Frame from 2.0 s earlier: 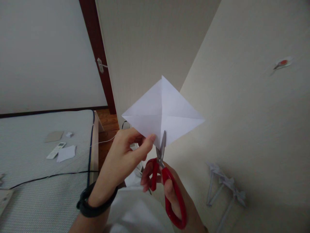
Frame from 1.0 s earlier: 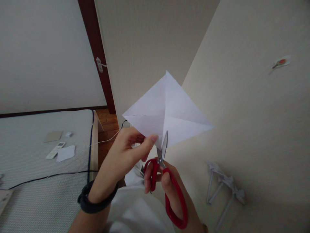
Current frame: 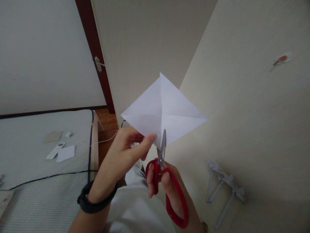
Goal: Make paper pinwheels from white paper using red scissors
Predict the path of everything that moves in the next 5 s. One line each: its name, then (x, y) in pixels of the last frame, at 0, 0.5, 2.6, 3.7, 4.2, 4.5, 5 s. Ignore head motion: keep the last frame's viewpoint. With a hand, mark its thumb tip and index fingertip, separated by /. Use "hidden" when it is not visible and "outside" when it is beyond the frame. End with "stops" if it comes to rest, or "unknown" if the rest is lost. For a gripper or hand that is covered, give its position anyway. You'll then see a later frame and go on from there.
left hand: (153, 136)/(146, 153) (153, 135)/(144, 154) (153, 134)/(146, 153) (153, 138)/(147, 155) (154, 141)/(148, 155) (154, 140)/(150, 147) (156, 134)/(155, 141)
right hand: (165, 172)/(149, 187) (164, 171)/(151, 187) (162, 181)/(153, 197) (161, 176)/(157, 187) (164, 172)/(156, 184) (160, 172)/(155, 187) (156, 171)/(156, 191)

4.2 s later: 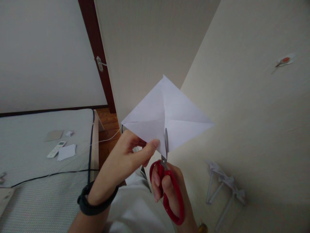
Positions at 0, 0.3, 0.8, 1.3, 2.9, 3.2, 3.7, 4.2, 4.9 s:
red-handled scissors: (166, 171) (166, 171) (165, 172) (165, 171) (167, 170) (167, 167) stops
creased white paper square: (165, 118) (165, 118) (164, 120) (165, 121) (168, 125) stops
left hand: (155, 142)/(149, 156) (155, 142)/(151, 149) (157, 136)/(156, 142) (156, 138)/(155, 139) (162, 140)/(159, 156) (164, 141)/(160, 155) (162, 143)/(159, 151) (162, 142)/(158, 151) (158, 141)/(158, 142)
right hand: (165, 174)/(156, 185) (162, 174)/(156, 188) (157, 173)/(157, 192) (158, 173)/(156, 189) (166, 176)/(153, 177) (169, 173)/(155, 177) (168, 169)/(155, 179) stops

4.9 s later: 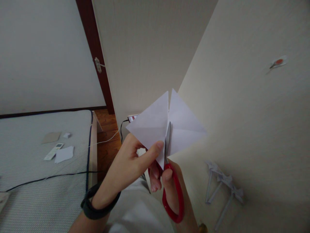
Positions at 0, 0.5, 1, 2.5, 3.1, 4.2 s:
red-handled scissors: (166, 166) (166, 166) (166, 166) (163, 170) (199, 154) (203, 164)
creased white paper square: (168, 127) (168, 127) (166, 127) (161, 126) (167, 154) (164, 116)
left hand: (158, 143)/(158, 143) (157, 142)/(157, 142) (156, 135)/(155, 127) (154, 132)/(152, 133) (162, 156)/(157, 165) (163, 137)/(159, 162)
right hand: (168, 170)/(155, 182) (167, 169)/(153, 180) (165, 170)/(153, 181) (159, 174)/(152, 182) (202, 158)/(180, 167) (204, 164)/(186, 173)

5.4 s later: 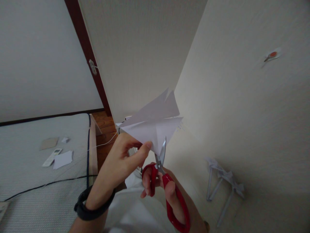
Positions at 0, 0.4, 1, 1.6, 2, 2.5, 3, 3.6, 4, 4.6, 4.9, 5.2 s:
red-handled scissors: (162, 174) (162, 173) (162, 174) (162, 173) (163, 173) (162, 173) (159, 174) (159, 175) (158, 174) (156, 177) stops
creased white paper square: (156, 121) (156, 120) (154, 120) (154, 120) (153, 119) (155, 121) (153, 128) (155, 131) (154, 131) (149, 127) stops
left hand: (147, 144)/(141, 162) (146, 144)/(141, 159) (149, 143)/(142, 164) (147, 144)/(142, 162) (148, 144)/(141, 164) (148, 143)/(142, 160) (151, 141)/(145, 158) (149, 141)/(148, 147) (149, 140)/(144, 159) (139, 127)/(141, 131) (139, 127)/(140, 138) (140, 129)/(140, 144)
right hand: (179, 182)/(152, 195) (176, 181)/(152, 193) (172, 181)/(153, 195) (167, 178)/(155, 193) (166, 179)/(156, 193) (161, 182)/(156, 194) (157, 183)/(153, 193) (157, 183)/(150, 190) (159, 181)/(151, 192) (154, 187)/(151, 193) (157, 186)/(152, 195) (155, 184)/(151, 192)

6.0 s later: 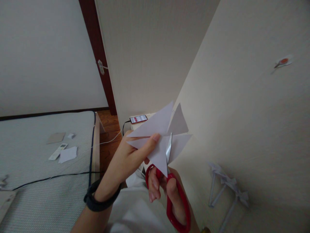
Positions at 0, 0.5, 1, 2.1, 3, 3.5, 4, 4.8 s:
red-handled scissors: (169, 178) (168, 179) (166, 179) (181, 165) (194, 154) (207, 143) stops
creased white paper square: (164, 136) (164, 135) (163, 135) (151, 129) (166, 176) (168, 176) (167, 176) (167, 174)
left hand: (157, 136)/(156, 150) (156, 136)/(155, 150) (155, 136)/(155, 151) (142, 127)/(141, 124) (172, 162)/(175, 160) (173, 155)/(172, 156) (176, 152)/(172, 154) (175, 152)/(175, 155)
right hand: (172, 178)/(157, 190) (170, 178)/(155, 192) (169, 179)/(155, 191) (179, 161)/(171, 178) (177, 165)/(182, 162) (191, 150)/(186, 154) (181, 159)/(182, 155) (180, 153)/(185, 151)

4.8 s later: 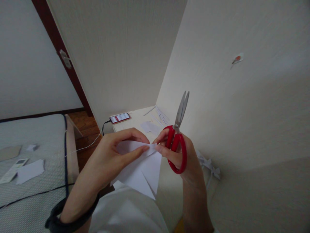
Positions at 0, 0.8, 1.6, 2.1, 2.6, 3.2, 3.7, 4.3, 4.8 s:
red-handled scissors: (176, 133) (168, 137) (176, 137) (177, 137) (177, 137) (177, 137) (176, 137) (186, 135) (183, 137)
creased white paper square: (140, 168) (141, 159) (141, 164) (139, 166) (139, 164) (142, 159) (145, 158) (148, 173) (144, 174)
left hand: (149, 146)/(149, 148) (144, 153)/(142, 150) (145, 151)/(143, 154) (145, 152)/(141, 155) (143, 150)/(142, 155) (142, 149)/(143, 153) (143, 148)/(144, 150) (145, 153)/(144, 160) (151, 155)/(149, 160)
right hand: (154, 145)/(158, 143) (151, 146)/(153, 141) (148, 149)/(152, 146) (147, 148)/(153, 147) (148, 149)/(153, 145) (148, 149)/(153, 146) (150, 148)/(154, 144) (153, 151)/(162, 147) (146, 165)/(159, 151)

